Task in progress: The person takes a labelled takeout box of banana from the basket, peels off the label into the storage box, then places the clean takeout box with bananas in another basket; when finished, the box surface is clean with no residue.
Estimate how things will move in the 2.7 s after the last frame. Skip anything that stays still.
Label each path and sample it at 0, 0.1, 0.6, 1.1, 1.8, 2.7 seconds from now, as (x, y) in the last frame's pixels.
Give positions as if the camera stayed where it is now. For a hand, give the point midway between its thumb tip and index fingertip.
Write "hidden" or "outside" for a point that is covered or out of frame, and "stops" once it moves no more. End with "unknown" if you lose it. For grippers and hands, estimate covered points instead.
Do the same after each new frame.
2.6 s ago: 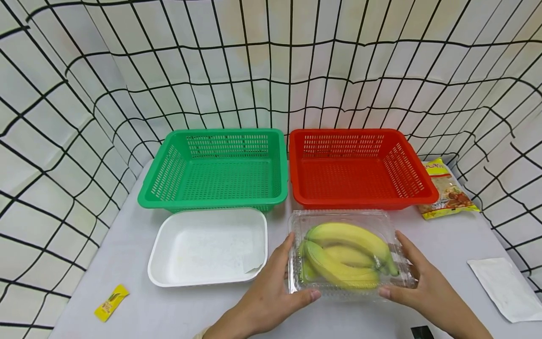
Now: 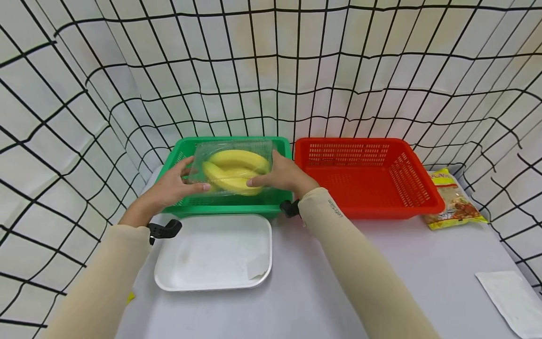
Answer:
clear plastic takeout box of bananas: (234, 169) (233, 169) (232, 175) (231, 178) stops
left hand: (192, 170) (192, 170) (193, 176) (193, 179) (193, 181) (198, 162)
right hand: (251, 165) (250, 167) (248, 174) (246, 178) (246, 180) (249, 160)

